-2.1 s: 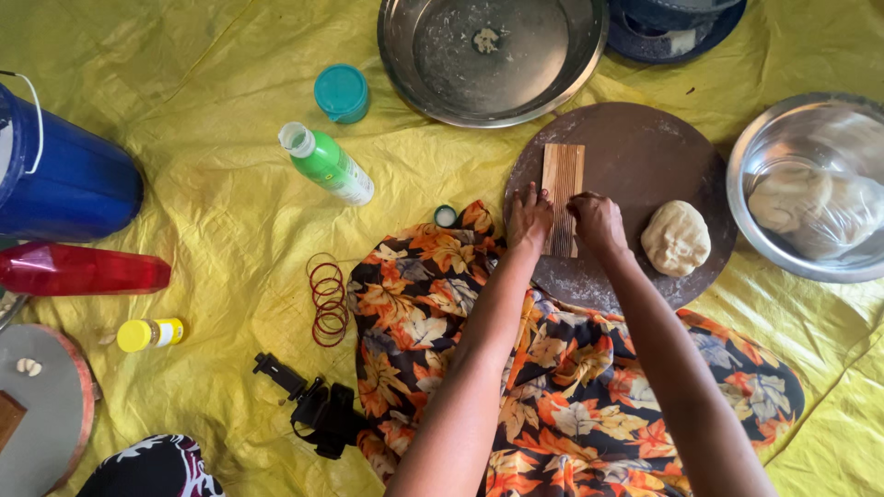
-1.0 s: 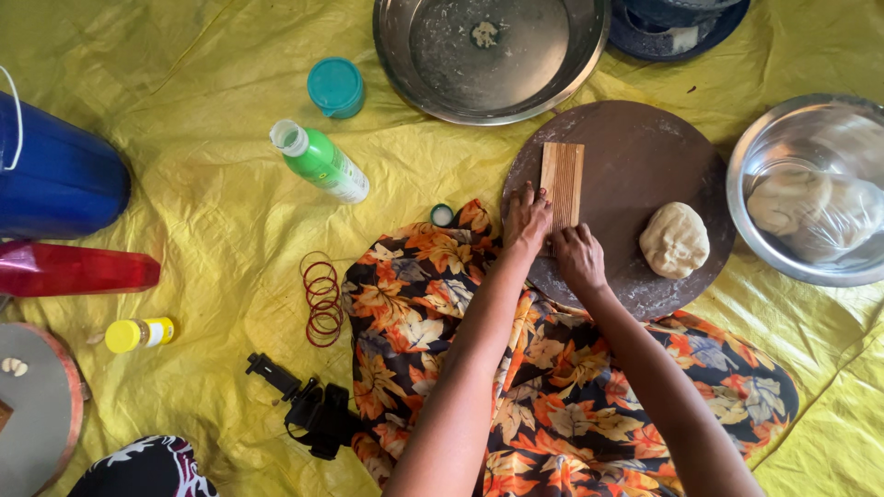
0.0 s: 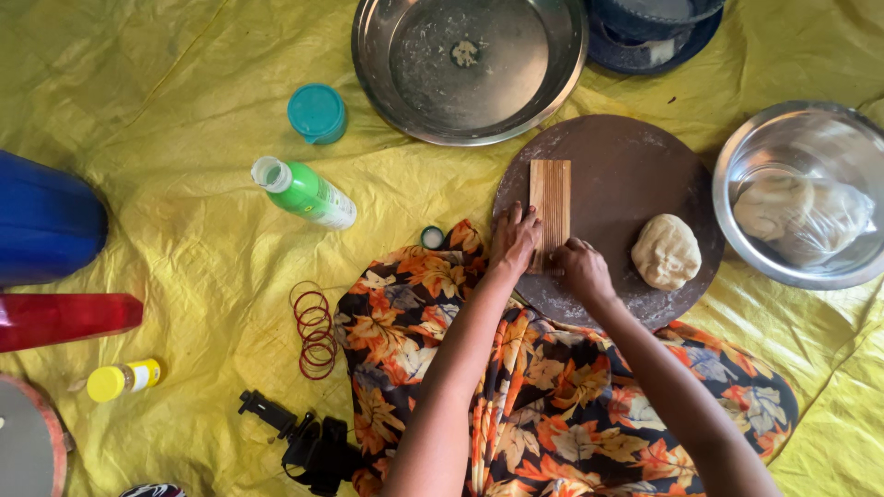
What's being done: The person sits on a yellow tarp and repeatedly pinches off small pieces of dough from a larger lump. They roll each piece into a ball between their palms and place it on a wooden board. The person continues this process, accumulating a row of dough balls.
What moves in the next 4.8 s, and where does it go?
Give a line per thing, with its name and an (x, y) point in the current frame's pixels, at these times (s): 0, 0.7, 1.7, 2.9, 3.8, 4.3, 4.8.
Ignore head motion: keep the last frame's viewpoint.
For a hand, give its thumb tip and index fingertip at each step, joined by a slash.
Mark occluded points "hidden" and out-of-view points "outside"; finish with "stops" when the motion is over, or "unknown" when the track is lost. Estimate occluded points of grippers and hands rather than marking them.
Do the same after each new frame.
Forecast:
left hand: (518, 239)/(534, 215) (536, 273)/(542, 225) (535, 279)/(541, 228) (519, 272)/(528, 233) (524, 246)/(551, 209) (526, 248)/(553, 211) (525, 260)/(551, 217)
right hand: (558, 267)/(553, 254) (559, 168)/(554, 163) (571, 177)/(560, 176) (538, 198)/(550, 160) (571, 291)/(555, 271) (570, 288)/(557, 261) (546, 317)/(552, 262)

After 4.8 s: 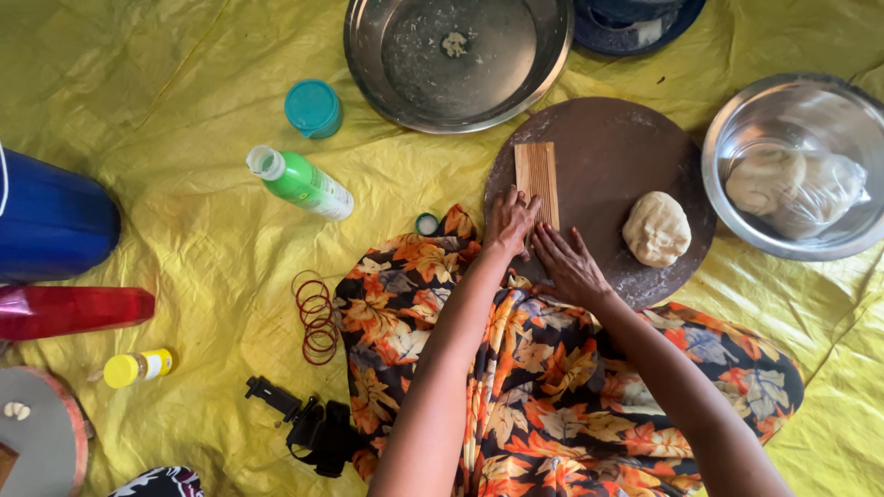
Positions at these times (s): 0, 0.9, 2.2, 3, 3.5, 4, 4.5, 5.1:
grooved wooden board: (537, 195) (536, 195) (562, 194) (558, 193) (555, 195) (553, 197) (550, 202) (561, 195)
small dough piece: hidden hidden (634, 214) hidden hidden hidden (576, 188) (617, 180)
left hand: (512, 237)/(536, 193) (514, 237)/(531, 182) (521, 224)/(526, 174) (511, 213)/(510, 192) (508, 209)/(508, 201) (511, 209)/(508, 204) (511, 216)/(506, 206) (509, 222)/(515, 191)
right hand: (531, 290)/(536, 235) (558, 249)/(548, 231) (635, 211)/(633, 203) (575, 189)/(570, 188) (581, 199)/(566, 188) (581, 210)/(562, 188) (580, 183)/(578, 181) (620, 177)/(625, 169)

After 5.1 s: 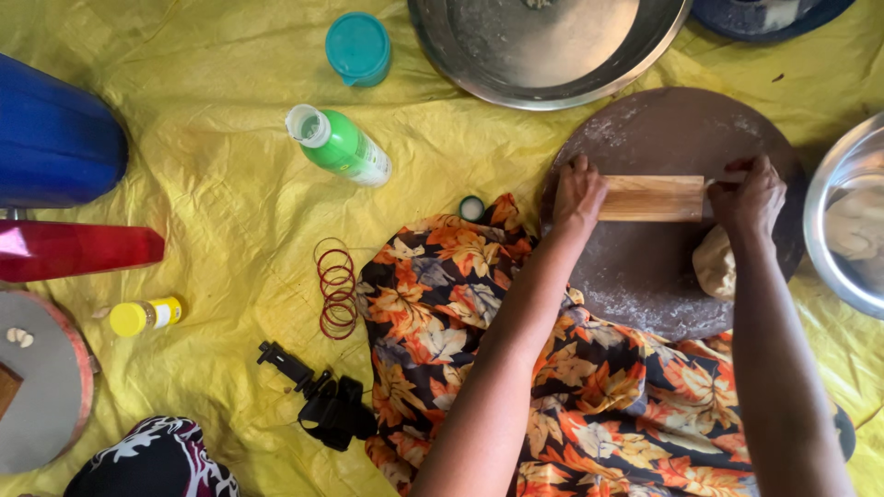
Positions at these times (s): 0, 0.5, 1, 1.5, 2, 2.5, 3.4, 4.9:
grooved wooden board: (641, 197) (639, 206) (637, 201) (643, 199) (656, 203) (646, 194) (637, 190) (662, 168)
small dough piece: (710, 184) hidden hidden hidden (756, 174) (780, 169) hidden hidden
left hand: (570, 217)/(585, 181) (580, 209)/(581, 197) (585, 218)/(601, 180) (588, 210)/(591, 192) (591, 208)/(593, 194) (590, 198)/(589, 188) (577, 203)/(580, 181) (590, 189)/(587, 171)
right hand: (716, 181)/(724, 172) (699, 192)/(682, 194) (670, 199)/(667, 198) (689, 186)/(693, 190) (750, 178)/(754, 172) (770, 175)/(787, 160) (684, 200)/(686, 197) (624, 155)/(623, 150)

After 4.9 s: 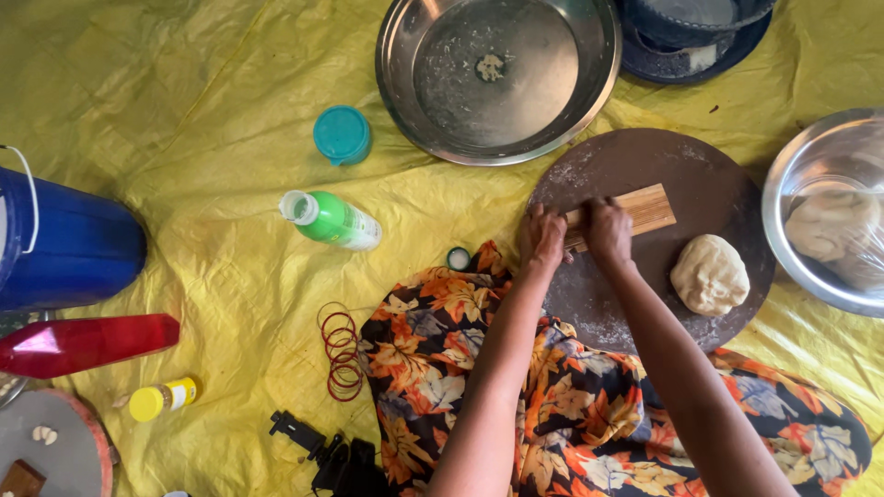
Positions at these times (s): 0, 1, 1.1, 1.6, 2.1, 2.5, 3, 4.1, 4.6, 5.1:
large dough lump: (710, 275) (710, 275) (710, 275) (710, 275) (723, 283) (721, 279) (719, 276) (705, 261) (700, 259) (707, 262)
small dough piece: hidden hidden (753, 217) (789, 296) (763, 295) hidden hidden hidden hidden hidden
small dough ball: hidden hidden hidden hidden hidden hidden hidden (745, 285) (737, 280) (778, 300)
left hand: (563, 244)/(557, 228) (561, 251)/(551, 227) (560, 246)/(553, 224) (558, 242)/(553, 211) (660, 265)/(708, 240) (687, 253)/(713, 248) (687, 271)/(709, 251) (726, 285)/(741, 245) (725, 283)/(737, 246) (731, 287)/(737, 251)
right hand: (585, 210)/(584, 206) (703, 199)/(703, 186) (767, 214)/(764, 201) (784, 295)/(785, 291) (765, 299)/(767, 284) (717, 284)/(752, 265) (719, 273)/(733, 265) (746, 293)/(750, 267) (746, 279)/(751, 278) (806, 310)/(783, 301)

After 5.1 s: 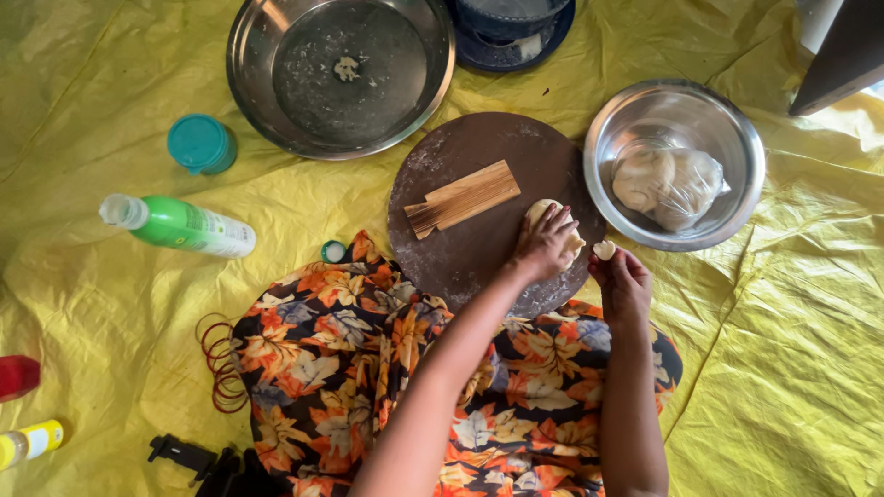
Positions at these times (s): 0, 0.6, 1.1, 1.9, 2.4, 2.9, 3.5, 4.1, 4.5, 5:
large dough lump: (554, 233) (548, 255) stops
small dough ball: (604, 250) hidden hidden hidden hidden hidden hidden (541, 284) hidden hidden
left hand: (576, 251)/(575, 220) (567, 279)/(579, 241) (569, 260)/(596, 223) (749, 257)/(715, 224) (733, 355)/(789, 304) (600, 285)/(606, 235) (535, 319)/(549, 254) (474, 394)/(455, 382) (468, 398)/(447, 378) (496, 308)/(475, 282)
right hand: (623, 253)/(608, 250) (571, 248)/(591, 213) (617, 296)/(605, 236) (770, 315)/(721, 248) (787, 307)/(743, 245) (630, 257)/(594, 215) (556, 281)/(535, 240) (573, 257)/(561, 253) (555, 266)/(546, 252) (538, 248)/(535, 235)

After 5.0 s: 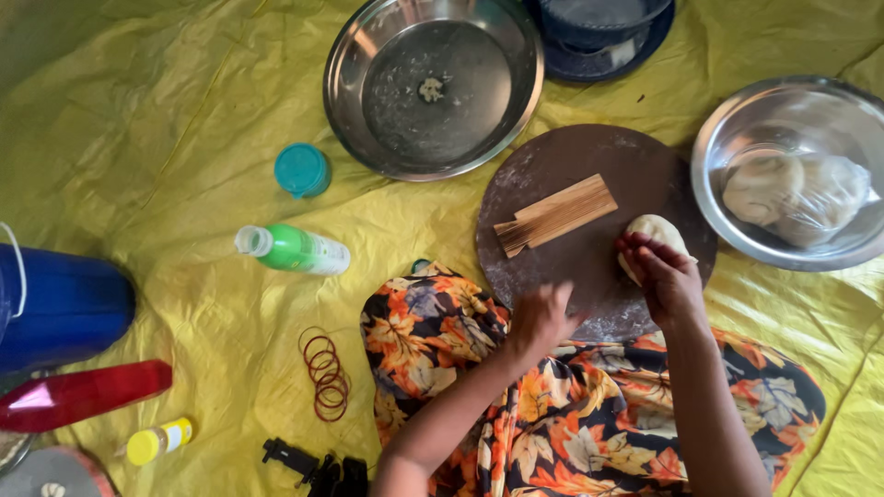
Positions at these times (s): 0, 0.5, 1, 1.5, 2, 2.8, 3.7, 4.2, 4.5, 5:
large dough lump: (653, 246) (653, 246) (653, 246) (653, 246) (653, 246) (653, 246) (653, 246) (653, 246) (653, 246) (630, 261)
small dough ball: hidden hidden hidden hidden hidden (572, 274) (648, 201) (626, 211) stops
left hand: (596, 316)/(570, 289) (621, 222)/(643, 227) (595, 233)/(629, 182) (578, 328)/(601, 226) (571, 257)/(622, 225) (502, 218)/(509, 210) (493, 231)/(530, 226) (519, 243)/(539, 240) (594, 271)/(599, 258) (625, 277)/(656, 255)
right hand: (642, 253)/(636, 239) (635, 186)/(641, 156) (599, 265)/(623, 182) (593, 322)/(614, 227) (564, 339)/(567, 258) (569, 263)/(563, 247) (646, 205)/(645, 193) (701, 258)/(699, 244) (655, 286)/(672, 259) (662, 270)/(665, 263)

